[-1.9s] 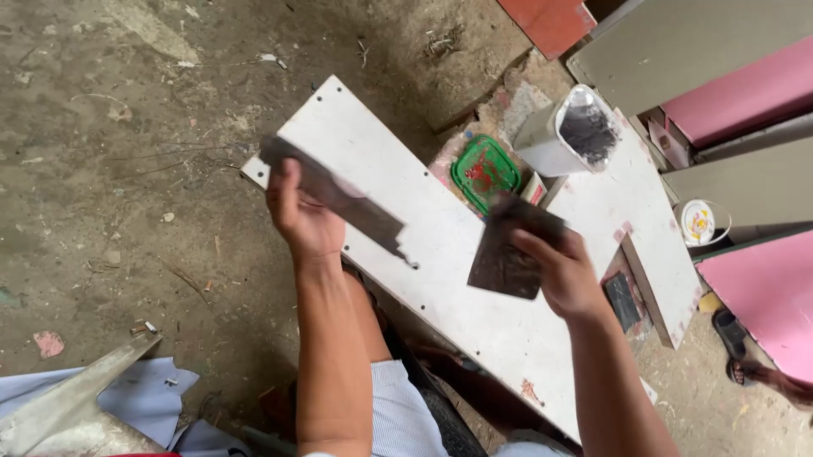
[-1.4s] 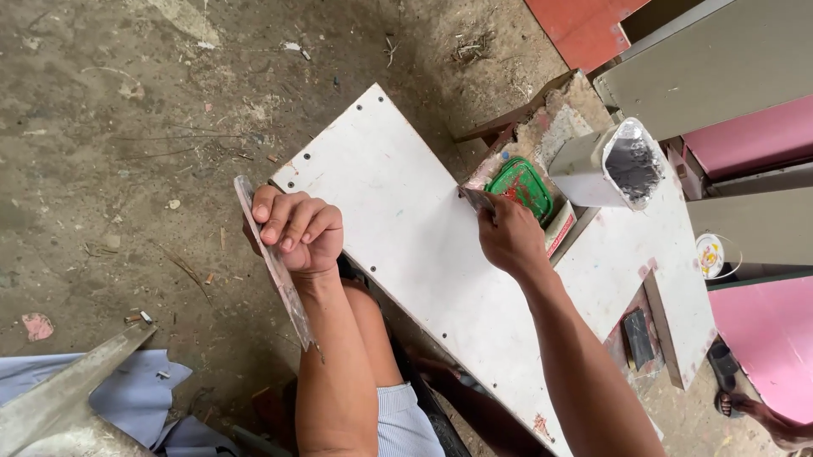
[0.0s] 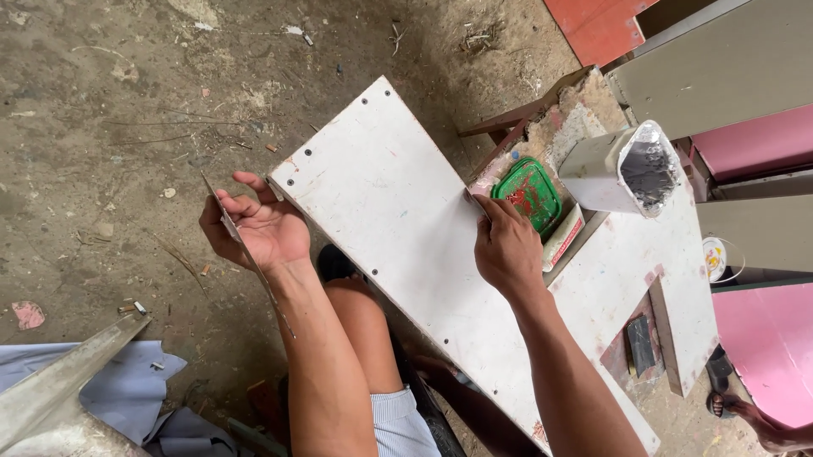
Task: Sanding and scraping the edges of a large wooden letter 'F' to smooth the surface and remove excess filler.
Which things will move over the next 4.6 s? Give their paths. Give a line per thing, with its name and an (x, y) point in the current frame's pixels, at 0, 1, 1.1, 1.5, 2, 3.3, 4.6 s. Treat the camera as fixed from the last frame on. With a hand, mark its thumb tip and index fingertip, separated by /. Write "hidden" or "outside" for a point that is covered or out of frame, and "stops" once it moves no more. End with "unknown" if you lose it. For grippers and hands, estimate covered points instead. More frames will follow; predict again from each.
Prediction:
long narrow metal blade with hooked end: (244, 249) (249, 250) (250, 251) (255, 255) (267, 253) stops
wide rectangular metal scraper: (483, 206) (429, 140) (421, 128) (416, 124) hidden (436, 90) (419, 86)
left hand: (215, 205)/(222, 198) (212, 204)/(221, 188) (211, 204)/(221, 188) (217, 203)/(226, 190) (226, 201)/(238, 191) stops
right hand: (485, 219)/(475, 199) (425, 122)/(432, 139) (418, 109)/(421, 126) (416, 102)/(416, 119) (390, 118)/(383, 103) (418, 120)/(396, 102) (431, 91)/(401, 79)

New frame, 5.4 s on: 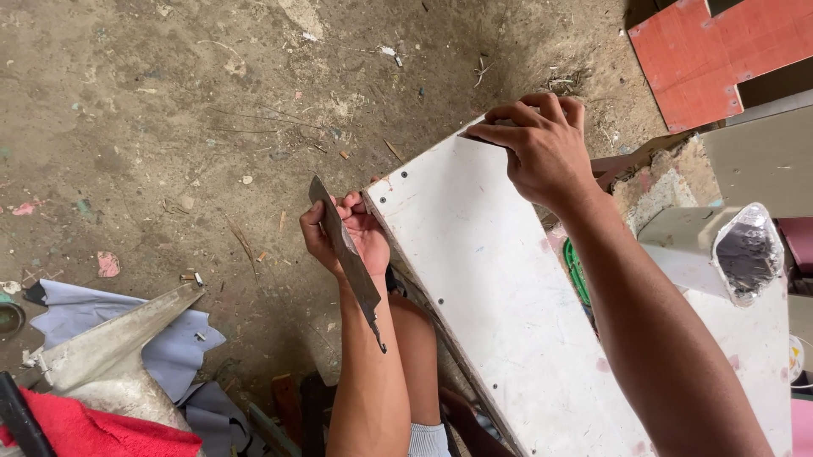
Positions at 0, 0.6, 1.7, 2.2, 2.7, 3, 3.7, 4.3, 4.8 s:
long narrow metal blade with hooked end: (348, 259) (354, 258) (359, 253) (438, 246) (454, 226) (469, 220) (359, 239) (375, 243) (382, 235)
wide rectangular metal scraper: (498, 140) (514, 134) (479, 152) (544, 231) (609, 282) (545, 288) (581, 205) (505, 164) (512, 162)
left hand: (317, 200)/(332, 198) (325, 199)/(339, 200) (333, 196)/(342, 208) (405, 202)/(405, 193) (411, 201)/(420, 195) (441, 206)/(439, 198) (315, 203)/(320, 207) (336, 189)/(350, 154) (344, 193)/(353, 172)
right hand: (501, 140)/(474, 131) (497, 165)/(472, 150) (489, 156)/(460, 151) (567, 224)/(532, 210) (627, 246)/(601, 231) (566, 261)/(553, 240) (575, 176)/(561, 161) (493, 140)/(499, 157) (468, 152)/(459, 137)

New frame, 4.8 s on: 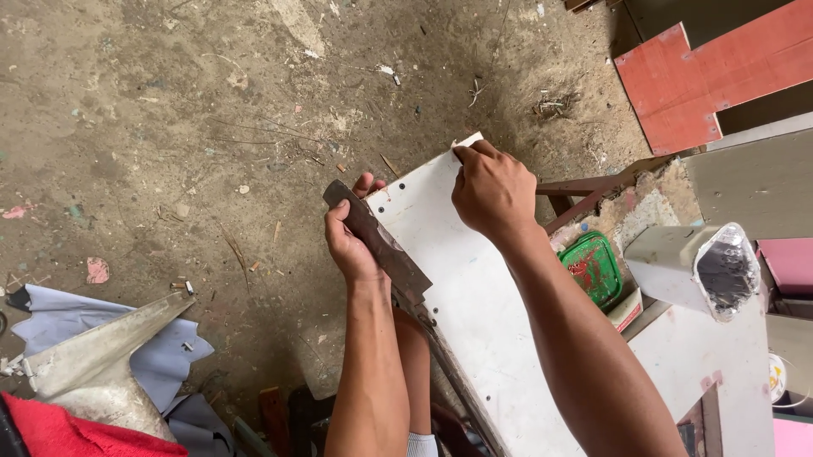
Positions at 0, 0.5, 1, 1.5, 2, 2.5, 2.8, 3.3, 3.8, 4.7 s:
long narrow metal blade with hooked end: (380, 246) (377, 244) (377, 244) (381, 246) (380, 244) (380, 245) (381, 244) (378, 245) (377, 234) (480, 238)
wide rectangular metal scraper: (506, 179) (512, 177) (495, 162) (453, 165) (499, 147) (485, 147) (484, 161) (449, 148) (568, 167) (585, 333)
left hand: (344, 204)/(354, 184) (340, 202)/(356, 178) (341, 205)/(359, 177) (344, 207)/(357, 189) (345, 207)/(354, 189) (343, 207)/(353, 190) (340, 207)/(350, 192) (338, 207)/(351, 187) (331, 205)/(336, 199) (437, 225)/(435, 202)
right hand: (465, 169)/(456, 154) (504, 158)/(499, 168) (496, 158)/(492, 156) (463, 179)/(455, 166) (500, 145)/(475, 139) (489, 146)/(465, 143) (492, 159)/(466, 157) (439, 143)/(415, 159) (590, 179)/(589, 136) (630, 300)/(614, 280)

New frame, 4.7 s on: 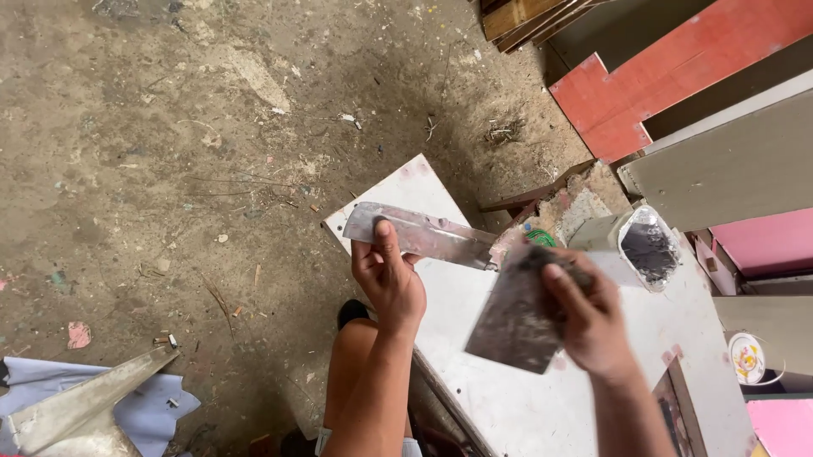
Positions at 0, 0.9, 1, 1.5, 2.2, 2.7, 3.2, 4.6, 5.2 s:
long narrow metal blade with hooked end: (422, 236) (392, 241) (308, 225) (299, 202) (309, 200) (304, 203) stops
wide rectangular metal scraper: (525, 307) (512, 285) (512, 257) (385, 207) (404, 218) (381, 203) (400, 209) (392, 208) (407, 215)
left hand: (382, 228)/(382, 212) (352, 237)/(371, 244) (253, 233)/(266, 240) (284, 228)/(302, 221) (294, 232)/(312, 226) (292, 234)/(310, 233) (291, 234)/(308, 229) (286, 235)/(303, 236) (291, 235)/(308, 239)
right hand: (553, 271)/(541, 258) (548, 236)/(523, 222) (538, 241)/(537, 205) (383, 209)/(366, 203) (377, 221)/(356, 214) (377, 204)/(359, 200) (385, 217)/(358, 217) (375, 230)/(347, 224) (403, 224)/(377, 216)

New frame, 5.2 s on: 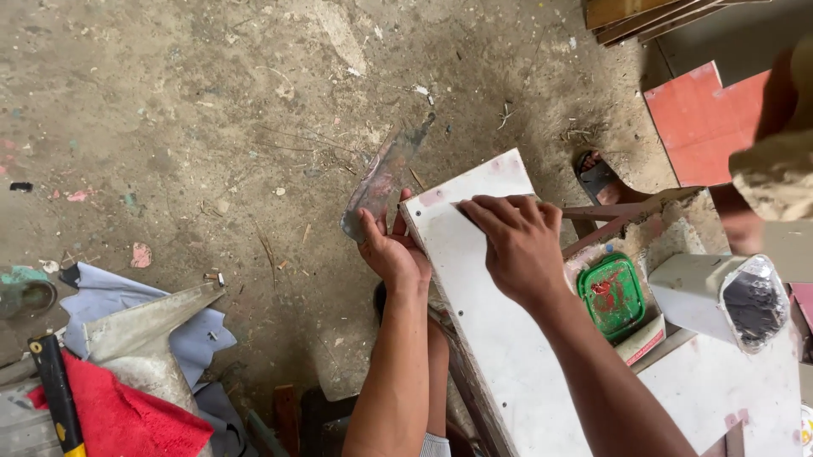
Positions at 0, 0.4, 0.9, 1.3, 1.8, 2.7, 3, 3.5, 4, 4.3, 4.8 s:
long narrow metal blade with hooked end: (385, 180) (385, 182) (389, 181) (392, 180) (390, 173) outside outside outside outside (557, 343) (350, 196)
wide rectangular metal scraper: (495, 213) (475, 219) (481, 227) (479, 231) (532, 261) outside outside outside outside outside (594, 350)
left hand: (367, 209)/(379, 215) (368, 207)/(383, 214) (370, 205)/(380, 209) (371, 206)/(382, 209) (363, 204)/(374, 199) outside outside outside outside (507, 319)/(505, 312) (346, 231)/(354, 226)
right hand: (489, 222)/(461, 207) (452, 233)/(421, 216) (454, 249)/(428, 229) (453, 226)/(432, 212) (518, 267)/(497, 248) outside outside outside outside outside (589, 363)/(567, 321)

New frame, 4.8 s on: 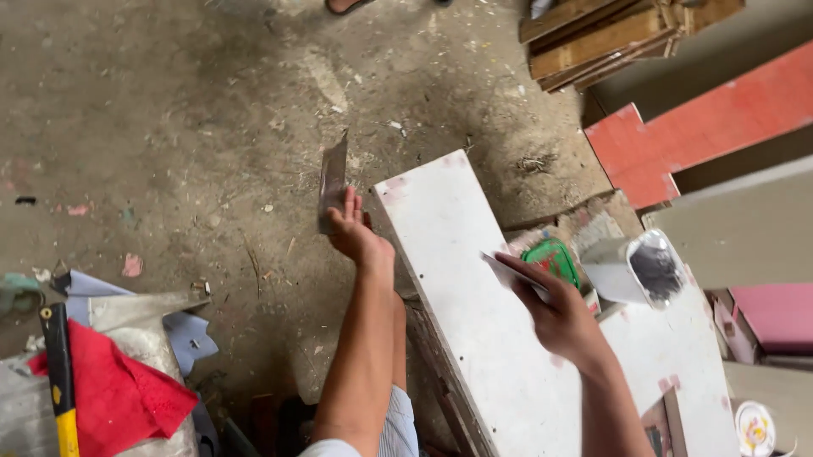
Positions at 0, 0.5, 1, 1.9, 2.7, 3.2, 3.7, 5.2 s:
long narrow metal blade with hooked end: (333, 183) (349, 182) stops
wide rectangular metal scraper: (518, 275) (409, 191) (419, 197) (409, 185) (449, 219) (442, 215) (422, 202) (474, 277)
left hand: (329, 210)/(335, 210) (358, 203)/(356, 200) (358, 200)/(355, 198) (357, 202)/(355, 190) (357, 204)/(357, 195) (356, 203)/(358, 198) (360, 203)/(360, 192) (350, 207)/(353, 201)
right hand: (516, 286)/(498, 255) (413, 188)/(390, 184) (409, 195)/(387, 191) (417, 185)/(392, 180) (457, 220)/(427, 217) (445, 221)/(423, 208) (413, 194)/(393, 188) (463, 296)/(434, 275)

